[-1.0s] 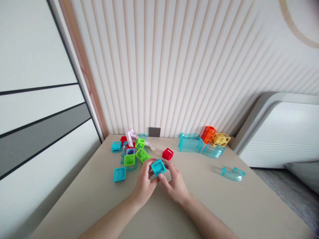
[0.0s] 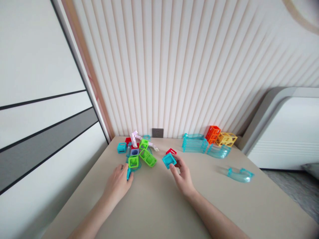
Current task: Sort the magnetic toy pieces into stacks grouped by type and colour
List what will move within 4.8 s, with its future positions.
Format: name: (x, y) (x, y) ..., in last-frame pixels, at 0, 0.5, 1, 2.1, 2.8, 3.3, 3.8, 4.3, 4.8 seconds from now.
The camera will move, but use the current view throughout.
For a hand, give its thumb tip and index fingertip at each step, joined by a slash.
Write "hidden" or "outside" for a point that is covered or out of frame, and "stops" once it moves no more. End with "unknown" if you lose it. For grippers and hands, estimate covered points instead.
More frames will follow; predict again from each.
teal cube block: (129, 174) (123, 167) (162, 169) (161, 172) (164, 171) (164, 172) (167, 169) (167, 171) (167, 172)
left hand: (130, 171)/(129, 170) (124, 164)/(125, 160) (164, 170)/(164, 157) (161, 166)/(161, 158) (161, 167)/(162, 159) (162, 169)/(163, 158) (121, 145)/(122, 141) (125, 149)/(123, 145) (127, 151)/(125, 143)
right hand: (171, 164)/(171, 156) (169, 167)/(169, 158) (174, 162)/(175, 154) (169, 166)/(170, 153) (168, 167)/(168, 153) (169, 170)/(170, 154) (172, 165)/(173, 152) stops

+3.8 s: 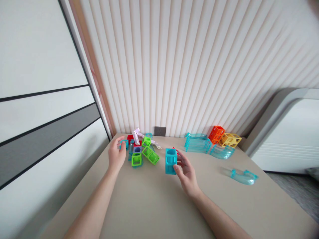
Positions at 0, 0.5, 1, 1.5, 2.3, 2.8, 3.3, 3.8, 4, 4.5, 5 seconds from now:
teal cube block: (171, 157) (171, 158) (171, 158) (170, 159) (168, 171) (166, 165) (165, 173) (164, 169) stops
teal cube block: (170, 169) (170, 170) (171, 171) (171, 171) (175, 181) (170, 175) (164, 186) (162, 181) stops
teal cube block: (124, 144) (124, 145) (126, 147) (124, 146) (159, 163) (160, 155) (166, 160) (167, 157) stops
left hand: (123, 142)/(124, 138) (127, 147)/(125, 143) (128, 148)/(127, 140) (127, 147)/(124, 139) (157, 171)/(158, 155) (160, 164)/(157, 149) (164, 165)/(167, 161) (164, 165)/(161, 152) (164, 166)/(163, 154) stops
right hand: (175, 165)/(177, 151) (175, 164)/(175, 154) (175, 165)/(174, 154) (175, 165)/(174, 155) (174, 170)/(168, 163) (172, 169)/(170, 157) (170, 167)/(165, 162) (170, 163)/(164, 161) stops

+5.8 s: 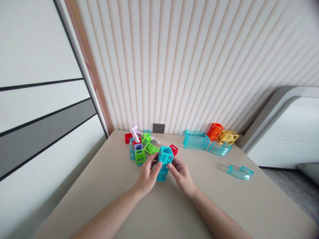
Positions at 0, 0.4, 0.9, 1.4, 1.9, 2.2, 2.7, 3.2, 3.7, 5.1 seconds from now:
teal cube block: (163, 168) (164, 168) (165, 168) (166, 169) (162, 167) (168, 162) (168, 162) (218, 140) (255, 137) (173, 176)
teal cube block: (161, 177) (162, 177) (163, 177) (164, 178) (161, 179) (167, 172) (164, 167) (212, 145) (245, 141) (174, 181)
teal cube block: (165, 155) (166, 156) (166, 156) (167, 156) (162, 154) (169, 149) (172, 153) (227, 134) (266, 133) (169, 168)
left hand: (161, 161)/(161, 154) (161, 162)/(162, 154) (162, 162)/(162, 153) (164, 166)/(162, 154) (161, 162)/(159, 154) (165, 166)/(164, 153) (168, 170)/(165, 157) (167, 176)/(172, 176) (170, 180)/(175, 182) (174, 182)/(172, 178)
right hand: (168, 164)/(163, 157) (168, 166)/(166, 158) (169, 165)/(166, 156) (170, 165)/(166, 157) (167, 169)/(166, 154) (172, 161)/(172, 150) (169, 166)/(170, 159) (219, 142)/(223, 138) (254, 138)/(261, 136) (219, 150)/(218, 139)

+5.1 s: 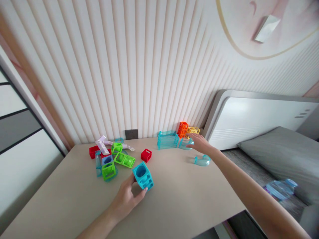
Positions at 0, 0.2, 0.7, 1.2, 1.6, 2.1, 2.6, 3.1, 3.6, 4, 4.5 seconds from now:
teal cube block: (145, 181) (145, 181) (145, 181) (146, 182) (146, 182) (147, 183) (142, 173) stops
teal cube block: (147, 186) (148, 186) (147, 186) (148, 186) (148, 187) (148, 187) (142, 180) stops
teal cube block: (142, 174) (143, 175) (142, 175) (143, 175) (143, 176) (145, 176) (143, 165) stops
clear blue curved track: (186, 144) (186, 144) (184, 144) (183, 145) (183, 149) (182, 154) (175, 166) (173, 170) stops
left hand: (146, 187)/(145, 184) (147, 189)/(146, 185) (147, 189)/(146, 184) (147, 189)/(147, 182) (147, 189)/(147, 181) (147, 190)/(147, 181) (143, 181)/(141, 167) (165, 197)/(172, 179) (170, 177)/(166, 163) (170, 173)/(169, 161) (166, 174)/(168, 164)
right hand: (186, 146)/(184, 135) (189, 148)/(184, 137) (187, 150)/(180, 137) (187, 150)/(178, 135) (187, 155)/(178, 139) (186, 160)/(177, 141) (179, 175)/(168, 154) (177, 178)/(164, 155) (176, 178)/(163, 154) (175, 178)/(163, 155) (174, 176)/(165, 157)

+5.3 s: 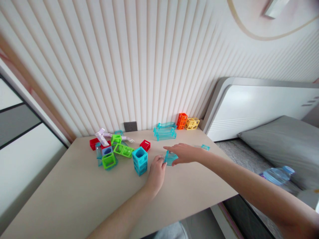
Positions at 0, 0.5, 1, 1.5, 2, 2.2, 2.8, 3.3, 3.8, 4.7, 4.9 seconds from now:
right hand: (172, 165)/(163, 147) (176, 159)/(168, 140) (187, 151)/(185, 144) (185, 153)/(181, 148) (185, 153)/(182, 151) (185, 152)/(182, 151) (192, 145)/(189, 143) (169, 137)/(163, 128) (167, 137)/(160, 129) (171, 133)/(165, 126) (171, 134)/(165, 126)

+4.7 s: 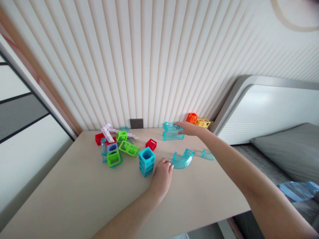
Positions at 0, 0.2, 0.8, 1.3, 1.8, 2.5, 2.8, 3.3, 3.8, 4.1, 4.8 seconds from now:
clear blue curved track: (182, 160) (182, 160) (182, 160) (182, 160) (182, 160) (182, 160) (182, 160) (182, 159) (182, 150) (180, 146) (180, 146)
left hand: (171, 164)/(174, 167) (171, 164)/(174, 167) (170, 165)/(174, 167) (170, 165)/(174, 167) (170, 164)/(174, 167) (170, 165)/(174, 167) (170, 165)/(174, 167) (170, 163)/(173, 166) (171, 153)/(173, 156) (171, 150)/(173, 151) (170, 149)/(171, 151)
right hand: (179, 133)/(173, 125) (180, 134)/(173, 126) (179, 135)/(172, 127) (176, 135)/(172, 127) (175, 134)/(172, 128) (187, 127)/(186, 122) (202, 147)/(199, 144) (187, 166)/(190, 171) (186, 157)/(188, 160) (185, 153)/(187, 157) (184, 152)/(186, 155)

